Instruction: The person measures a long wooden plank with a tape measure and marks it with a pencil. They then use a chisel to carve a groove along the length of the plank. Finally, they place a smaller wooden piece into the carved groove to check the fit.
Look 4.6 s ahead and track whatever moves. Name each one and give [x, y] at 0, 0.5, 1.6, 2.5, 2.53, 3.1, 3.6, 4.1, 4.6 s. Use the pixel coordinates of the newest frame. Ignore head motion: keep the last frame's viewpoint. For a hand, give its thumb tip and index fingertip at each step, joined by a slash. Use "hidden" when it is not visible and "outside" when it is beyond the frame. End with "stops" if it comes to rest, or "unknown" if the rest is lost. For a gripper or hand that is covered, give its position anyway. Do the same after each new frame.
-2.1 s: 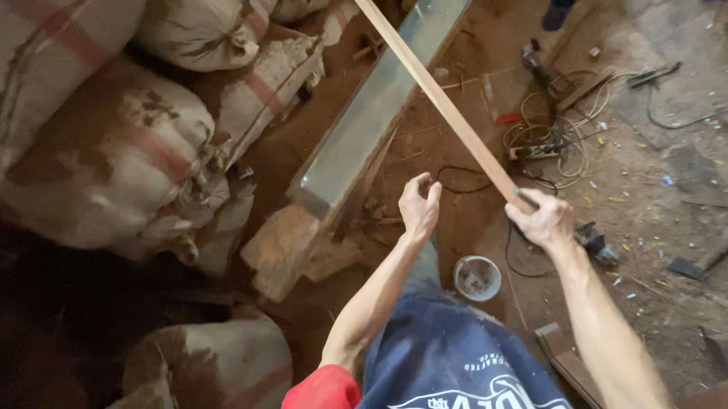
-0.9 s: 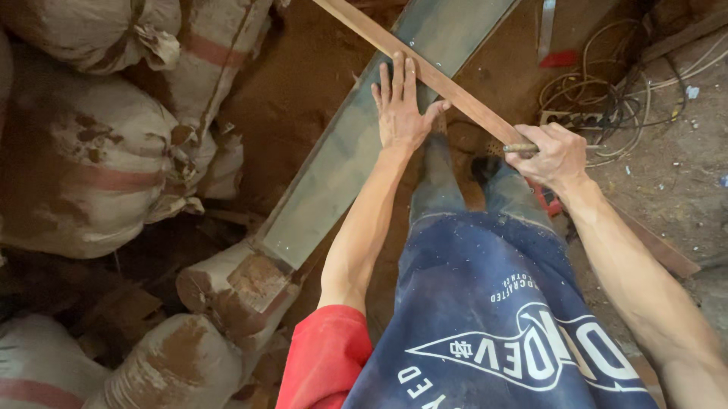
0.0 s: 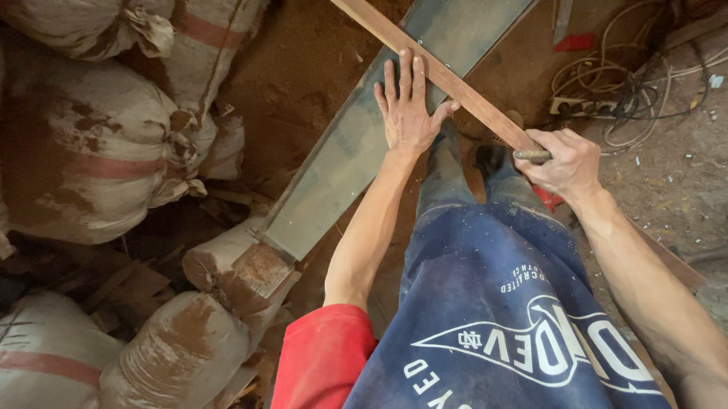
long thin wooden straightedge: [495, 120] [486, 112] [465, 96] [465, 96] [465, 96] [461, 93] [454, 88] stops
pen-shaped metal glass cutter: [537, 156] [580, 128] [579, 101] [557, 126] [556, 124] [521, 103] [513, 93] [543, 117] [501, 114]
right hand: [519, 156]/[532, 135] [560, 120]/[563, 113] [563, 77]/[576, 88] [537, 103]/[551, 114] [534, 102]/[548, 113] [501, 88]/[509, 91] [478, 83]/[479, 75] [510, 105]/[511, 95] [473, 96]/[478, 86]

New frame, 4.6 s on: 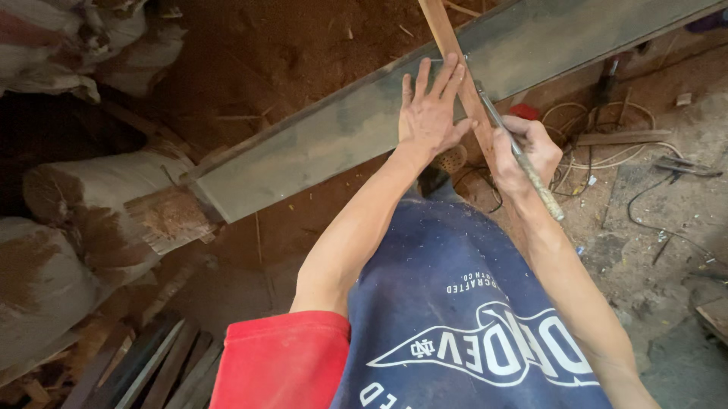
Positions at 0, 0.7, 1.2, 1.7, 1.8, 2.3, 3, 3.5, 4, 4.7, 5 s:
long thin wooden straightedge: [475, 114] [460, 97] [458, 94] [461, 99] [462, 105] [471, 122] [468, 122] [537, 183] outside outside outside
pen-shaped metal glass cutter: [519, 153] [505, 91] [506, 87] [507, 78] [510, 85] [526, 121] [527, 188] [574, 164] [440, 208] [476, 115] [591, 69]
long glass strip: [483, 70] [483, 70] [483, 70] [483, 70] [483, 70] [483, 70] [483, 70] [483, 70] [483, 70] [483, 70] [471, 46]
left hand: [474, 127]/[461, 63] [476, 133]/[460, 64] [479, 133]/[461, 63] [477, 132]/[460, 61] [477, 133]/[460, 62] [477, 131]/[461, 60] [475, 129]/[462, 59] [507, 134]/[529, 96] outside outside [350, 86]/[327, 62]
right hand: [502, 128]/[507, 120] [481, 68]/[487, 55] [479, 62]/[484, 57] [481, 56]/[482, 54] [486, 62]/[487, 61] [497, 94]/[502, 98] [519, 168]/[517, 164] [567, 158]/[582, 156] [384, 165]/[381, 140] [445, 68]/[435, 73] [585, 50]/[580, 56]

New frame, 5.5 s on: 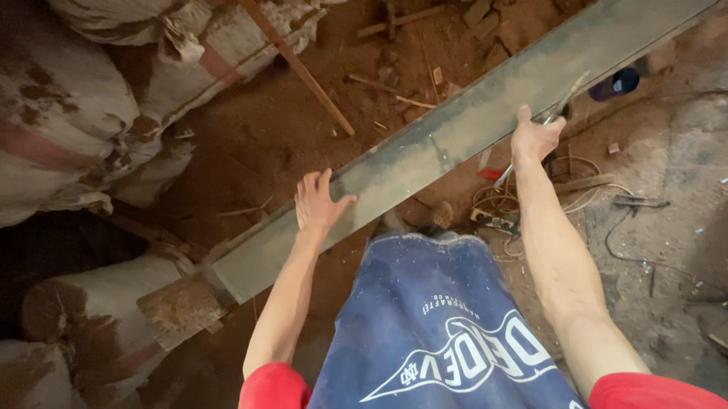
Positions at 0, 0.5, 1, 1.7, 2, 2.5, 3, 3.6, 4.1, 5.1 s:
pen-shaped metal glass cutter: [548, 119] [521, 143] [415, 219] [452, 217] [457, 215] [499, 208] [528, 203] [586, 199] [594, 164] outside
long glass strip: [466, 127] [476, 121] [477, 139] [487, 146] [503, 131] [519, 127] [536, 129] [548, 197] [548, 115] [468, 3]
left hand: [356, 202]/[329, 171] [352, 240]/[345, 189] [373, 253]/[359, 208] [423, 269]/[401, 224] [445, 253]/[421, 210] [486, 260]/[455, 214] [498, 252]/[478, 219] [483, 188]/[468, 173] outside [473, 6]/[440, 38]
right hand: [523, 107]/[550, 111] [504, 126]/[523, 138] [398, 221]/[402, 210] [434, 218]/[437, 213] [450, 209]/[447, 211] [491, 203]/[490, 206] [522, 197]/[522, 203] [580, 199]/[583, 201] [593, 165]/[596, 168] outside

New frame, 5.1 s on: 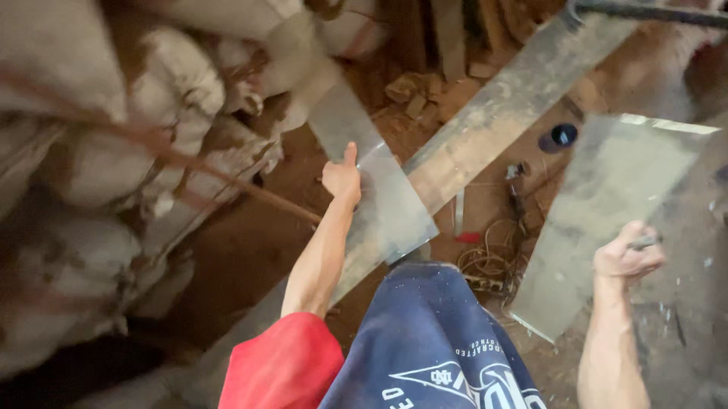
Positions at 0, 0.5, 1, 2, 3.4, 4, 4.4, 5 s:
pen-shaped metal glass cutter: [643, 242] hidden hidden [308, 100] [337, 227] [342, 222] [313, 237] outside
long glass strip: [350, 142] [316, 219] [305, 238] [341, 232] [318, 294] [319, 259] [269, 361] [269, 361]
glass offcut: [603, 222] hidden hidden [302, 115] [275, 174] [275, 174] hidden hidden
left hand: [352, 145]/[342, 165] [295, 222]/[290, 235] [284, 249]/[284, 265] [322, 266]/[323, 283] [313, 266]/[313, 279] [297, 257]/[294, 264] [297, 317]/[286, 325] outside

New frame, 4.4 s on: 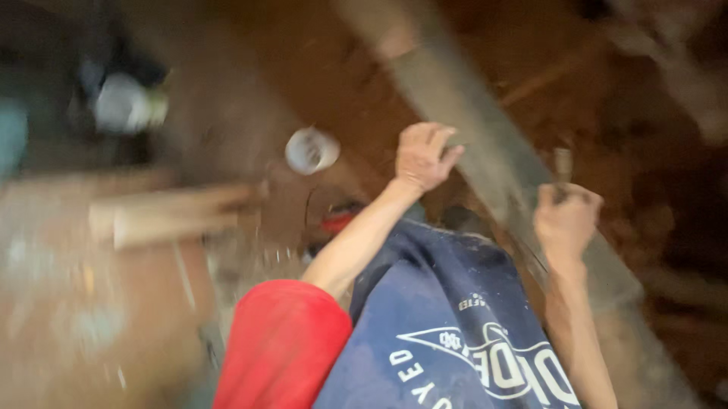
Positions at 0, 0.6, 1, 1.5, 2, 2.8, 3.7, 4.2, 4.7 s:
pen-shaped metal glass cutter: [562, 182] [289, 131] [200, 98] [166, 71] hidden hidden hidden hidden hidden
grooved L-shaped wooden frame piece: [176, 224] [176, 224] [176, 224] [176, 224] [176, 224] [176, 224] [237, 201] [264, 199] [269, 200]
grooved L-shaped wooden frame piece: [171, 202] [171, 202] [171, 202] [171, 202] [171, 202] [170, 208] [159, 213] [192, 201] [199, 195]
left hand: [458, 149]/[451, 133] [306, 154]/[308, 148] [248, 184]/[268, 177] [191, 114]/[199, 109] [159, 67]/[170, 62] [243, 129]/[252, 125] [208, 212]/[225, 210] [218, 196]/[236, 195] [209, 165]/[231, 173]
right hand: [543, 187]/[557, 190] [297, 140]/[283, 131] [218, 108]/[216, 98] [167, 67]/[173, 73] [149, 59]/[154, 59] [175, 209]/[162, 209] [140, 210]/[152, 206] [169, 202]/[167, 212] [165, 199]/[160, 197]

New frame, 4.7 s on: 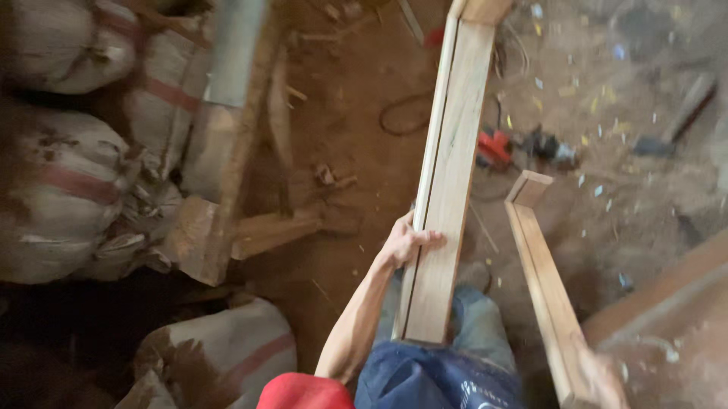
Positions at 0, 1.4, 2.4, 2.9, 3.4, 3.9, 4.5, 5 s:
long glass strip: [235, 48] [235, 48] [235, 48] [235, 48] outside outside outside outside
grooved L-shaped wooden frame piece: [449, 170] [198, 142] [185, 32] [246, 66] [238, 144] [257, 150] [266, 126] [271, 86]
grooved L-shaped wooden frame piece: [548, 295] outside outside outside stops
left hand: [437, 235]/[437, 215] [259, 122]/[251, 129] outside/[237, 19] [263, 30]/[264, 43] [261, 100]/[266, 113] [268, 115]/[275, 124] [284, 77]/[290, 84] [302, 42]/[306, 54]
right hand: [576, 326]/[589, 344] outside outside outside [272, 11]/outside [276, 4]/outside outside outside

